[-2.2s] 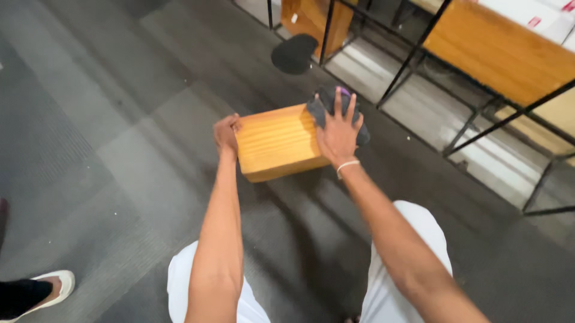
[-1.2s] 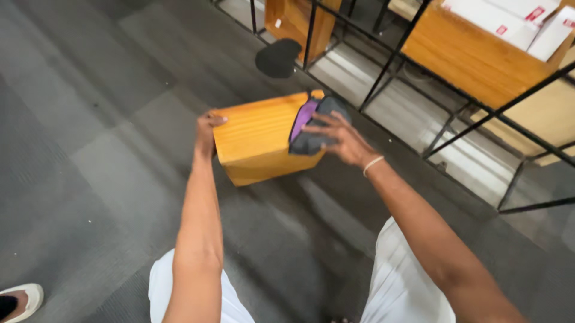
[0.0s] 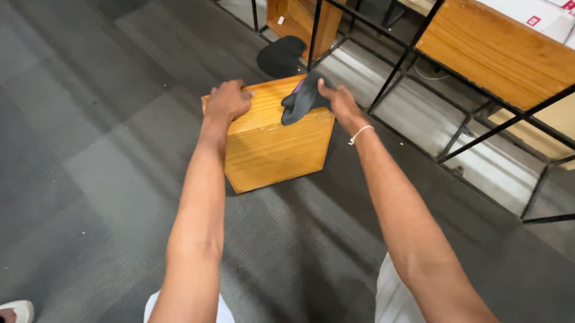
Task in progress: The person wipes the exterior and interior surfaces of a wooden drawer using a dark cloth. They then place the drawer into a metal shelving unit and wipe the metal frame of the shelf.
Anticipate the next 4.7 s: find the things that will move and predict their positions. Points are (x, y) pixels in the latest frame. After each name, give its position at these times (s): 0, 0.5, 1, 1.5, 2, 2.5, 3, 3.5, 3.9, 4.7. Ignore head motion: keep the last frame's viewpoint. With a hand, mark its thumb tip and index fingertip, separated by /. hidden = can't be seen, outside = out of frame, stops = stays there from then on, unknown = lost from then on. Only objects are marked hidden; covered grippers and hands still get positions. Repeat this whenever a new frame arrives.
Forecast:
wooden drawer: (270, 133) (265, 130) (265, 144) (277, 130) (249, 148) (240, 153) (238, 161) (261, 129) (236, 137) (218, 157)
dark grey and purple cloth: (304, 97) (312, 89) (359, 106) (284, 106) (265, 116) (283, 102) (311, 128) (238, 111) (229, 122) (271, 101)
left hand: (251, 90)/(244, 84) (291, 98)/(285, 74) (318, 101)/(295, 101) (235, 80)/(241, 95) (190, 130)/(184, 122) (230, 119)/(221, 116) (310, 107)/(280, 110) (192, 83)/(197, 74) (174, 112)/(178, 118) (250, 108)/(239, 100)
right hand: (318, 79)/(320, 93) (329, 71)/(316, 83) (397, 93)/(359, 89) (248, 110)/(251, 74) (223, 121)/(224, 94) (265, 100)/(271, 76) (309, 102)/(309, 113) (191, 115)/(197, 81) (194, 139)/(187, 109) (262, 113)/(264, 91)

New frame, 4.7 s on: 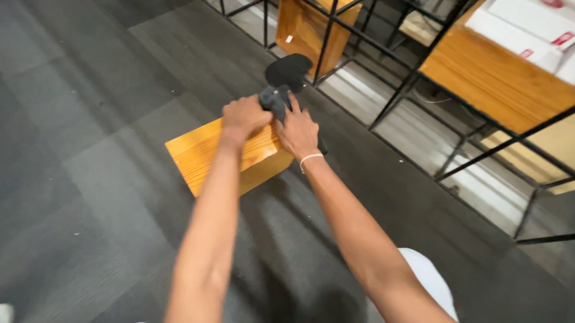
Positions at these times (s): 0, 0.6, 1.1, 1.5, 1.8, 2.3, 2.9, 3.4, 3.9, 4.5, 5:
wooden drawer: (232, 157) (225, 156) (263, 139) (244, 141) (243, 140) (228, 154) (263, 150) (232, 153) (219, 165) (215, 181) (233, 150)
dark grey and purple cloth: (286, 109) (308, 124) (266, 133) (307, 110) (302, 112) (300, 122) (281, 121) (282, 109) (270, 124) (290, 145) (256, 137)
left hand: (266, 114)/(255, 107) (269, 110)/(252, 113) (216, 97)/(223, 115) (190, 131)/(184, 143) (201, 122)/(198, 124) (289, 105)/(261, 108) (239, 93)/(242, 99) (190, 121)/(187, 129) (212, 135)/(195, 134) (265, 117)/(239, 129) (224, 104)/(216, 117)
right hand: (276, 119)/(280, 100) (325, 102)/(310, 110) (226, 139)/(228, 110) (292, 101)/(304, 109) (292, 103)/(297, 112) (300, 104)/(289, 114) (244, 121)/(248, 87) (255, 111)/(260, 97) (252, 125)/(262, 114) (304, 121)/(295, 127) (244, 122)/(242, 95)

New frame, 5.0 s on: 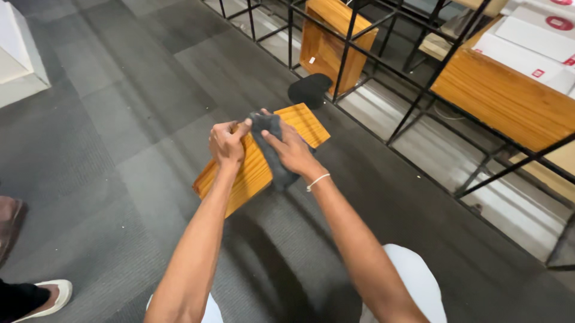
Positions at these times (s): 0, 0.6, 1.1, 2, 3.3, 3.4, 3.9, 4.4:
wooden drawer: (256, 160) (264, 144) (248, 155) (244, 151) (280, 159) (278, 157) (281, 181) (268, 179)
dark grey and purple cloth: (274, 148) (340, 132) (272, 141) (274, 148) (337, 190) (377, 189) (375, 190) (311, 133)
left hand: (249, 121)/(243, 132) (250, 112)/(246, 117) (212, 111)/(213, 128) (208, 111)/(215, 131) (292, 130)/(284, 136) (300, 157)/(290, 162) (300, 233)/(293, 224) (237, 182)/(211, 174)
right hand: (265, 135)/(264, 113) (364, 117)/(353, 114) (268, 154)/(269, 152) (274, 144)/(268, 134) (365, 164)/(352, 165) (403, 166)/(382, 162) (369, 184)/(372, 173) (306, 131)/(318, 126)

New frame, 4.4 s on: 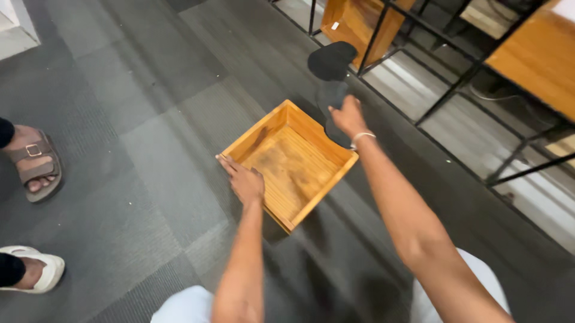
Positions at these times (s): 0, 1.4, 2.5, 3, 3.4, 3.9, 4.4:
dark grey and purple cloth: (336, 111) (310, 180) (253, 194) (298, 177) (266, 133) (255, 185) (281, 161)
left hand: (252, 167)/(223, 157) (244, 174)/(216, 168) (216, 165)/(230, 159) (227, 161)/(206, 165) (224, 162)/(208, 163) (218, 162)/(205, 161) (228, 171)/(206, 168)
right hand: (331, 109)/(344, 102) (336, 172)/(334, 170) (268, 196)/(237, 194) (298, 164)/(302, 165) (265, 120)/(265, 119) (261, 186)/(255, 181) (286, 152)/(286, 152)

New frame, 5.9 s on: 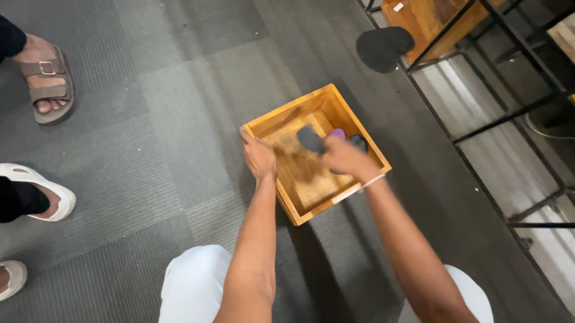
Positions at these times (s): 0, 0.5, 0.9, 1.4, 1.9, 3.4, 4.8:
wooden drawer: (315, 153) (320, 155) (317, 154) (315, 155) (316, 152) (310, 156) (355, 129)
dark grey and purple cloth: (329, 142) (307, 167) (298, 151) (294, 151) (321, 141) (287, 179) hidden
left hand: (258, 139)/(240, 128) (259, 140)/(240, 128) (261, 141)/(241, 132) (257, 139)/(239, 129) (258, 139)/(239, 128) (258, 136)/(241, 127) (386, 218)/(392, 199)
right hand: (323, 160)/(326, 160) (294, 188)/(282, 177) (275, 171)/(266, 148) (275, 165)/(268, 148) (299, 136)/(313, 116) (290, 164)/(289, 169) unknown

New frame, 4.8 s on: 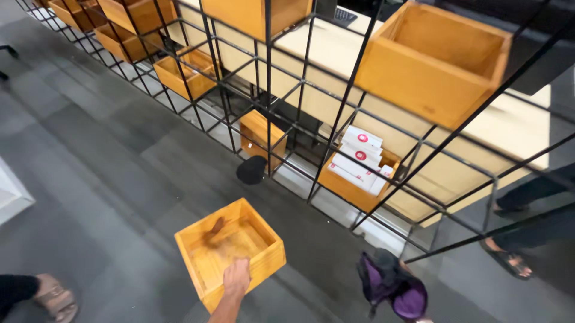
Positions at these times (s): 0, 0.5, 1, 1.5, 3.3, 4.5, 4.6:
wooden drawer: (230, 251) (223, 178) (226, 134) (241, 111) (261, 103) stops
dark grey and purple cloth: (392, 284) (407, 268) (354, 260) (332, 193) (383, 131) (319, 137) (318, 133)
left hand: (247, 271)/(248, 265) (233, 214)/(236, 199) (222, 160)/(228, 157) (236, 144)/(239, 143) (257, 132)/(263, 135) (258, 129)/(265, 130) (257, 134)/(264, 135)
right hand: (397, 254)/(384, 247) (416, 245)/(404, 235) (366, 236)/(349, 228) (335, 180)/(337, 181) (391, 119)/(392, 120) (318, 130)/(315, 127) (315, 131)/(315, 132)

